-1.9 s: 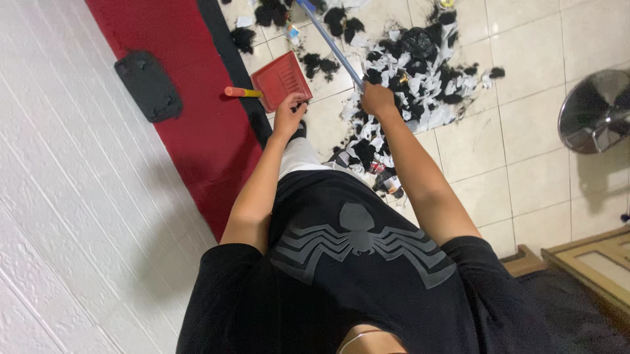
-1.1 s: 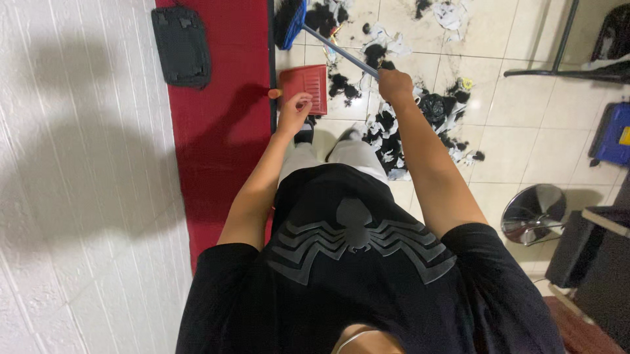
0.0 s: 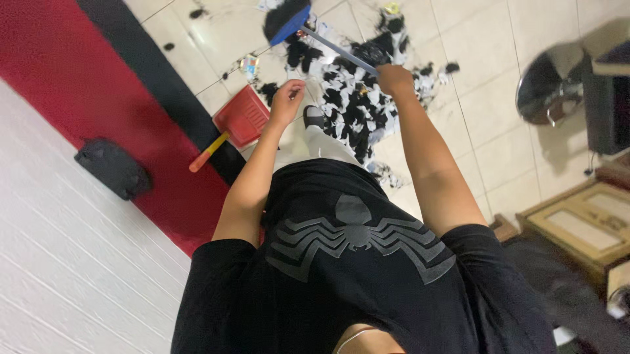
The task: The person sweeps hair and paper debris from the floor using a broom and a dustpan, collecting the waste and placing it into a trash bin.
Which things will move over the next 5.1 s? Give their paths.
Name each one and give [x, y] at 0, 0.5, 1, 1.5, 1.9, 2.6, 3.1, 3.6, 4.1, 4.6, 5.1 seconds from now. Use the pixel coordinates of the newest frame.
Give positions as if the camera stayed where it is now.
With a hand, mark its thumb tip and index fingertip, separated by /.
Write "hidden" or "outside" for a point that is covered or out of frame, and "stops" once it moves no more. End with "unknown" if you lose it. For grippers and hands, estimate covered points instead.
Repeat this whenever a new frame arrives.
blue broom with grey handle: [325, 42] [285, 17] [238, 33] [267, 31] [323, 43] [376, 11] [368, 30] [329, 80] [310, 108] [336, 106] [346, 110]
heap of black hair and white paper scraps: [349, 84] [340, 95] [340, 95] [340, 95] [355, 85] [362, 73] [362, 73] [324, 106] [300, 133] [305, 136] [304, 140]
left hand: [302, 91]/[303, 84] [268, 86]/[267, 80] [234, 128]/[231, 123] [256, 99]/[254, 94] [329, 74]/[329, 68] [334, 52]/[335, 42] [314, 79]/[314, 72] [283, 135]/[284, 128] [277, 165]/[277, 159] [282, 165]/[283, 159] [279, 176]/[278, 170]
right hand: [383, 77]/[377, 70] [323, 46]/[329, 33] [261, 42]/[256, 33] [308, 43]/[305, 37] [375, 80]/[371, 78] [389, 41]/[391, 32] [377, 54]/[379, 50] [351, 120]/[352, 113] [344, 140]/[347, 137] [366, 126]/[368, 126] [371, 126]/[372, 123]

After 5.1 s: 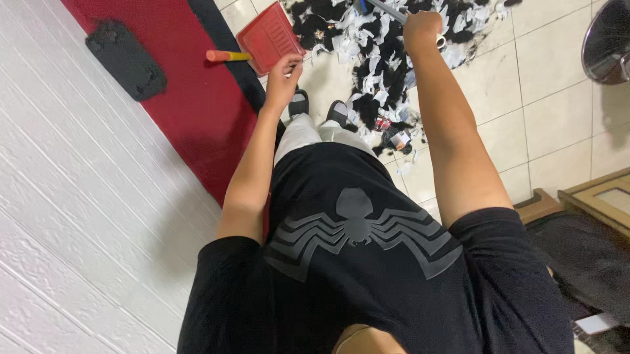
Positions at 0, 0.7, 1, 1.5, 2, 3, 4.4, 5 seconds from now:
blue broom with grey handle: [386, 9] [324, 40] [302, 49] [282, 58] [272, 55] [411, 41] hidden [370, 37]
heap of black hair and white paper scraps: [335, 28] [285, 59] [256, 67] [236, 73] [236, 76] [261, 60] stops
left hand: [301, 66]/[301, 59] [278, 91]/[278, 85] [269, 95]/[270, 89] [264, 93]/[265, 88] [255, 97]/[255, 90] [313, 80]/[315, 74] [276, 87]/[276, 80] [298, 81]/[299, 76]
right hand: [414, 31]/[415, 28] [372, 55]/[374, 54] [351, 64]/[354, 62] [332, 73]/[334, 71] [318, 68]/[319, 68] [426, 55]/[432, 55] [406, 9]/[406, 9] [395, 52]/[399, 52]

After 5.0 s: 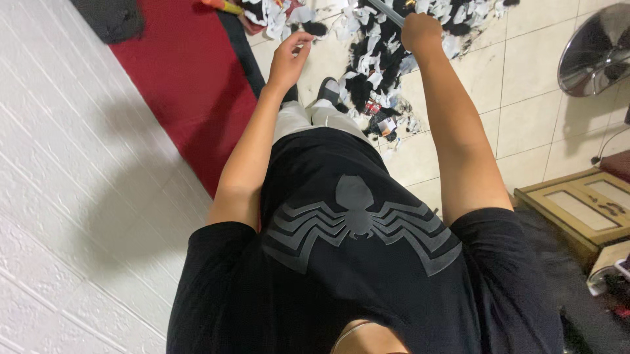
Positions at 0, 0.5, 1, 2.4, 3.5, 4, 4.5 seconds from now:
blue broom with grey handle: [384, 9] [327, 19] [328, 24] hidden [314, 11] [313, 23] [370, 25]
heap of black hair and white paper scraps: [276, 15] [267, 32] [267, 33] [261, 34] [261, 34] [272, 29] [267, 18]
left hand: [309, 44]/[310, 38] [290, 59]/[291, 53] [287, 59]/[288, 52] [273, 58]/[274, 52] [254, 68]/[252, 60] [273, 53]/[273, 45] [328, 38]/[331, 31]
right hand: [407, 30]/[411, 31] [371, 38]/[372, 37] [367, 39]/[370, 39] unknown

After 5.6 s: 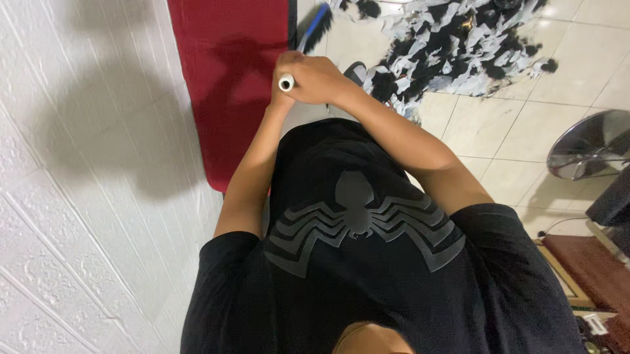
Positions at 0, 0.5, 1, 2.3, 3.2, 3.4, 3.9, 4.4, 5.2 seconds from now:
blue broom with grey handle: [303, 45] [268, 59] [277, 55] [278, 96] [273, 97] [274, 103] [273, 94] [264, 96] [280, 83]
left hand: [305, 69]/[303, 59] [280, 64]/[266, 46] [283, 64]/[280, 65] [286, 98]/[266, 88] [285, 94]/[263, 84] [286, 101]/[264, 92] [269, 86]/[269, 87] [282, 92]/[252, 83] [331, 70]/[311, 58]
right hand: [282, 89]/[283, 79] [268, 80]/[258, 44] [316, 63]/[315, 34] [287, 110]/[275, 85] [281, 108]/[270, 85] [283, 109]/[272, 86] [284, 103]/[275, 82] [280, 104]/[270, 84] [341, 60]/[339, 38]

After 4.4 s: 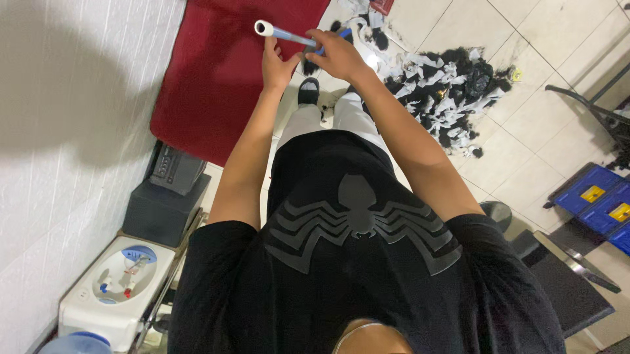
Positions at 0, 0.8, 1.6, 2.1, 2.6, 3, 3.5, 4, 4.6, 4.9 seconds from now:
red dustpan with yellow handle: [379, 6] [379, 6] [379, 6] [365, 15] [352, 23] outside outside outside outside outside
heap of black hair and white paper scraps: [358, 9] [358, 9] [358, 9] outside outside outside outside outside outside outside
left hand: [300, 55]/[273, 30] [360, 57]/[348, 35] outside unknown
right hand: [309, 58]/[308, 33] [378, 50]/[383, 30] [436, 5]/[433, 5] outside outside outside outside outside outside outside

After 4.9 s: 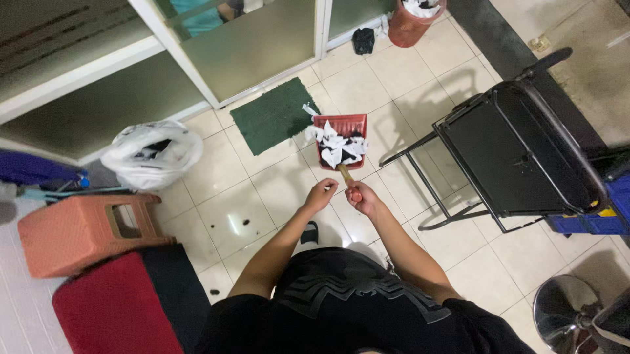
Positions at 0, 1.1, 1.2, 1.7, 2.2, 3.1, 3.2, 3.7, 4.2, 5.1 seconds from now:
red dustpan with yellow handle: [341, 145] [396, 26] [399, 18] outside outside outside outside outside outside outside
heap of black hair and white paper scraps: [340, 147] [384, 43] [388, 36] outside outside outside outside [420, 0] stops
left hand: [338, 184]/[338, 182] [389, 73]/[389, 74] [390, 65]/[391, 66] [400, 10]/[400, 12] outside outside outside outside outside outside
right hand: [348, 181]/[348, 182] [398, 70]/[395, 71] [401, 61]/[398, 62] [417, 19]/[415, 22] outside outside outside [441, 4]/[447, 3] [445, 3]/[451, 2] [450, 8]/[457, 5]

